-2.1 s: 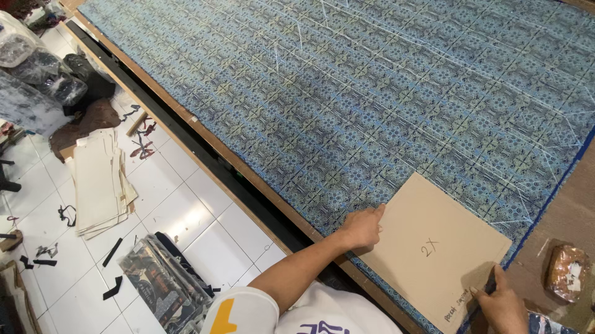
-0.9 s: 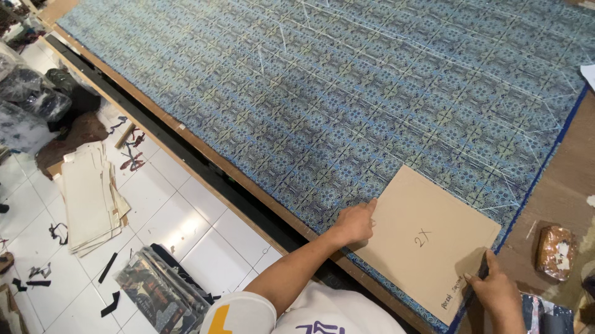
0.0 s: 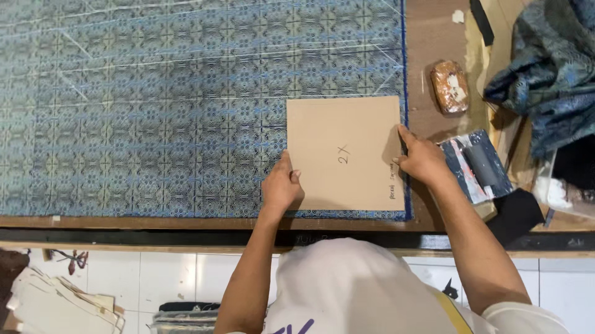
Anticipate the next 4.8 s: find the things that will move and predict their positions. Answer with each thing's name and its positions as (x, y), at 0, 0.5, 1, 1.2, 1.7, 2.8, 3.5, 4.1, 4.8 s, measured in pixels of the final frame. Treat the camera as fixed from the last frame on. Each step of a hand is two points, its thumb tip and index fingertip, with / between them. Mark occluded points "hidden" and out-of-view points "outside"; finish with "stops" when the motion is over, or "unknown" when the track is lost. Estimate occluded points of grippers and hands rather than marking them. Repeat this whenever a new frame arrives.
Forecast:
left hand: (295, 173)/(283, 151) (297, 172)/(284, 150) (297, 171)/(284, 147) (301, 186)/(289, 149) (315, 158)/(309, 149) (332, 165)/(324, 133) (338, 173)/(332, 135) (337, 173)/(329, 134) (339, 162)/(330, 127)
right hand: (397, 161)/(403, 125) (397, 161)/(401, 126) (395, 162)/(400, 127) (401, 163)/(400, 125) (398, 166)/(401, 129) (400, 165)/(404, 129) (394, 168)/(398, 133) (390, 168)/(394, 131) (382, 164)/(388, 129)

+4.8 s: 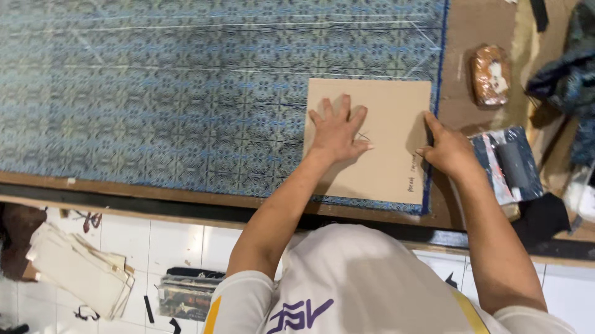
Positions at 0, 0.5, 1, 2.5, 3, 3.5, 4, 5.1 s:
left hand: (371, 148)/(363, 108) (371, 148)/(363, 107) (369, 147)/(362, 106) (375, 145)/(368, 106) (375, 144)/(368, 108) (366, 157)/(363, 128) (312, 178)/(313, 166) (306, 183)/(304, 181)
right hand: (418, 152)/(430, 112) (421, 152)/(429, 113) (420, 172)/(428, 155) (413, 193)/(423, 162) (414, 160)/(412, 109) (410, 164)/(412, 103) stops

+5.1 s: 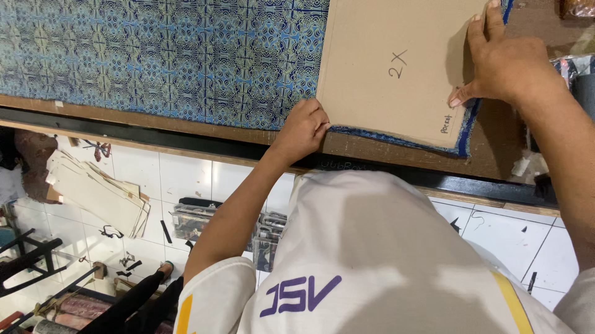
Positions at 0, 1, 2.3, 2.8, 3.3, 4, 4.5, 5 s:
square cardboard template marked 2X: (402, 64) (406, 69) (412, 84) (416, 82) (413, 86) (412, 85) (409, 85) (406, 86)
left hand: (327, 126)/(324, 124) (369, 57)/(363, 34) (375, 41)/(364, 12) (375, 45)/(362, 14) stops
right hand: (455, 108)/(482, 14) (467, 111)/(485, 23) (463, 125)/(491, 43) (472, 115)/(499, 40) (469, 116)/(496, 49) (464, 111)/(488, 45) stops

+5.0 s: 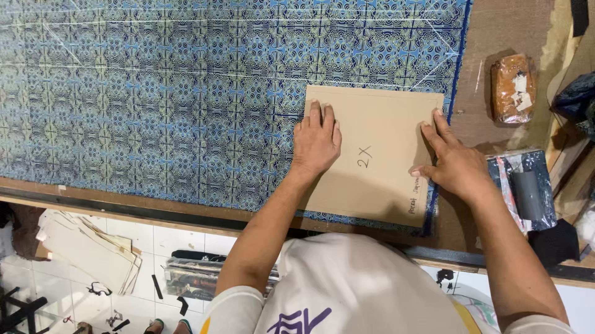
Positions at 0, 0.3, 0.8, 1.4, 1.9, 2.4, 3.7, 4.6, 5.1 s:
left hand: (336, 126)/(327, 104) (338, 126)/(328, 104) (340, 124)/(332, 103) (340, 124)/(332, 104) (345, 135)/(346, 108) (368, 148)/(359, 117) (388, 153)/(384, 118) (388, 151)/(378, 111) (388, 152)/(380, 124)
right hand: (413, 176)/(426, 125) (414, 176)/(426, 125) (414, 175)/(425, 125) (414, 175)/(424, 123) (417, 175)/(424, 123) (417, 173)/(425, 121) (419, 172)/(428, 126) (332, 82)/(333, 77) (332, 88)/(320, 74)

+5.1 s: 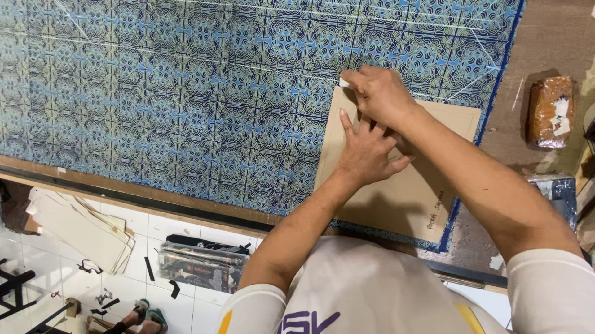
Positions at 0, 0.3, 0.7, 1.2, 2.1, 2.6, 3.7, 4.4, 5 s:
white tailor's chalk: (345, 83) (334, 81) (366, 90) (473, 109) (491, 118) (480, 110) hidden (444, 189) (424, 176)
left hand: (407, 162)/(401, 133) (409, 161)/(403, 122) (407, 162)/(405, 125) (413, 162)/(407, 122) (437, 168)/(453, 133) (436, 190)/(459, 133) (429, 218)/(452, 167) (404, 173)/(419, 144) (379, 147)/(379, 115)
right hand: (355, 91)/(344, 76) (340, 92)/(333, 77) (383, 115)/(370, 88) (493, 130)/(476, 110) (489, 121)/(507, 105) (476, 119)/(486, 101) (440, 250)/(443, 233) (446, 194)/(446, 192) (421, 182)/(426, 183)

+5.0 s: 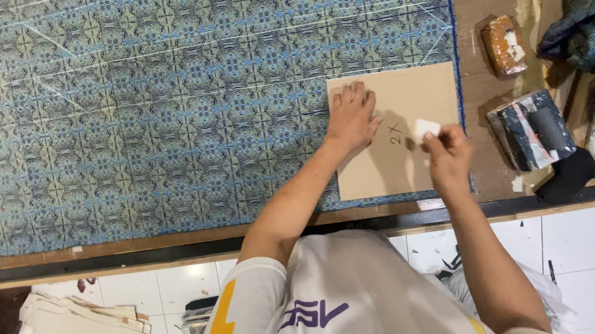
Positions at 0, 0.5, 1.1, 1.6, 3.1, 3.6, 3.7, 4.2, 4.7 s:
white tailor's chalk: (427, 130) (338, 125) (321, 125) (308, 124) (356, 198) (339, 186) (336, 186) (376, 181) hidden
left hand: (378, 120)/(369, 92) (359, 95)/(352, 96) (355, 85)/(350, 92) (355, 87)/(347, 90) (342, 179)/(354, 141) (342, 173)/(360, 157) (343, 171)/(360, 157) (341, 171)/(368, 159) (370, 167)/(382, 156)
right hand: (427, 136)/(431, 135) (340, 130)/(346, 119) (306, 91)/(309, 78) (310, 130)/(312, 121) (357, 203)/(357, 196) (354, 196)/(343, 187) (349, 195)/(339, 186) (386, 192)/(380, 183) (398, 187)/(394, 182)

